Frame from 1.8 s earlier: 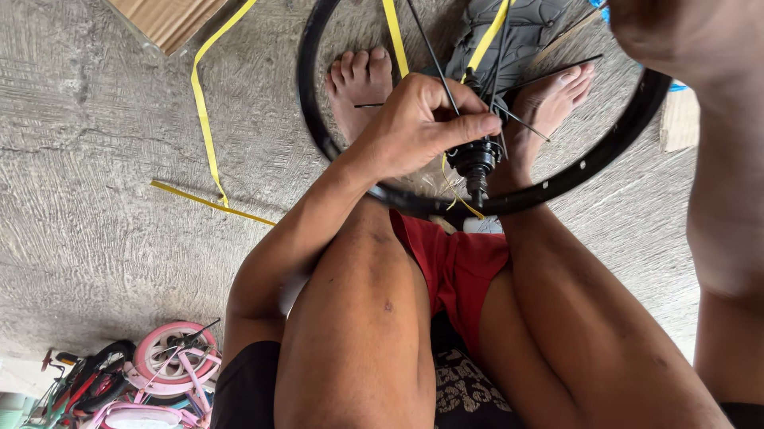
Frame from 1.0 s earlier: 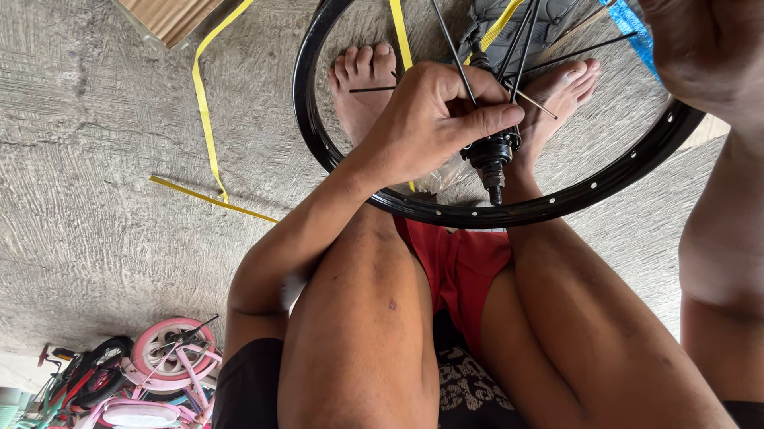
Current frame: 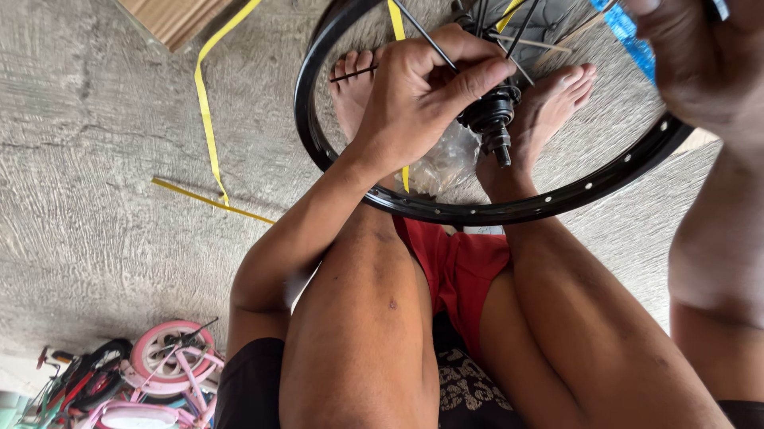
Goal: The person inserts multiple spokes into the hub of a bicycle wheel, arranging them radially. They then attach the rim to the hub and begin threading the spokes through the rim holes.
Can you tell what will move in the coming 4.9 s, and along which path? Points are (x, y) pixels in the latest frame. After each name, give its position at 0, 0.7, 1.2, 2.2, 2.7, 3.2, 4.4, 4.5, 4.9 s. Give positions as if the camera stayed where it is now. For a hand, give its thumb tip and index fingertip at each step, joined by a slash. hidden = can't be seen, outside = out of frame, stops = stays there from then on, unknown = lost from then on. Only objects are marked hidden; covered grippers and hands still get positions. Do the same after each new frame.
black bicycle wheel rim: (499, 77) (499, 92) (479, 82) (319, 79) (368, 88) (368, 91) (355, 94) stops
black wheel hub with spokes: (487, 105) (505, 86) (495, 89) (330, 71) (377, 84) (384, 105) (382, 123) stops
left hand: (500, 73)/(503, 67) (547, 18)/outside (532, 11)/outside (289, 32)/outside (352, 44)/outside (368, 69)/(369, 24) (385, 101)/(394, 54) (386, 100)/(395, 55) (385, 95)/(396, 50)
right hand: (631, 34)/(640, 25) (625, 32)/(633, 10) (601, 42)/(613, 15) outside unknown

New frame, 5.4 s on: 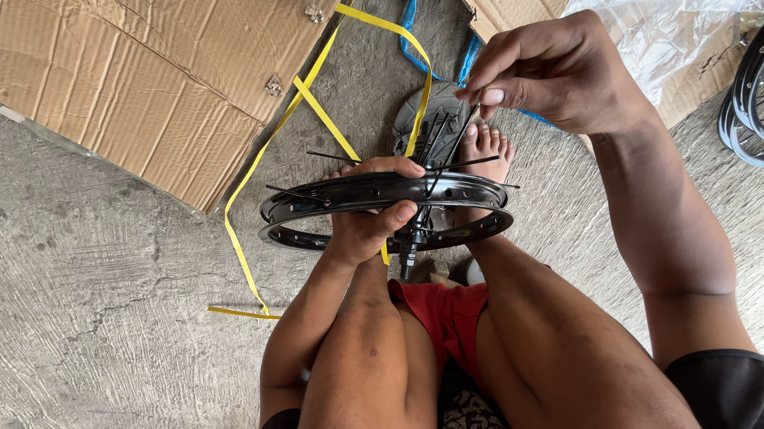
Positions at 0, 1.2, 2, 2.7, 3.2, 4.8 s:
black bicycle wheel rim: (387, 210) (385, 211) (388, 214) (388, 214) (389, 213) (406, 209)
black wheel hub with spokes: (413, 224) (413, 226) (419, 232) (420, 232) (420, 231) (431, 226)
small silver spoke nipple: (475, 108) (472, 107) (487, 114) (494, 113) (496, 115) (501, 105)
left hand: (413, 205)/(412, 171) (414, 205)/(413, 170) (425, 209)/(425, 174) (428, 208)/(427, 173) (429, 205)/(429, 171) (436, 205)/(433, 171)
right hand: (491, 93)/(478, 86) (485, 107)/(477, 108) (487, 104)/(490, 114) (488, 109)/(484, 105) (498, 109)/(494, 104) unknown

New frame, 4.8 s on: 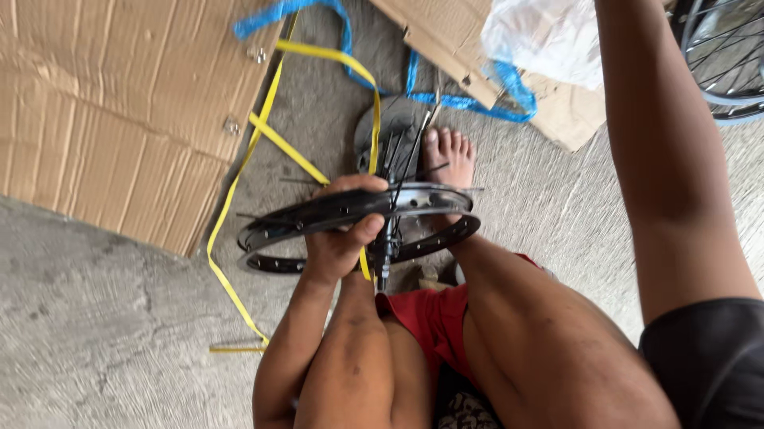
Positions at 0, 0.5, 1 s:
black wheel hub with spokes: (384, 238) (393, 224) (420, 225)
left hand: (384, 218)/(379, 186) (387, 206)/(379, 175) (439, 196)/(434, 157)

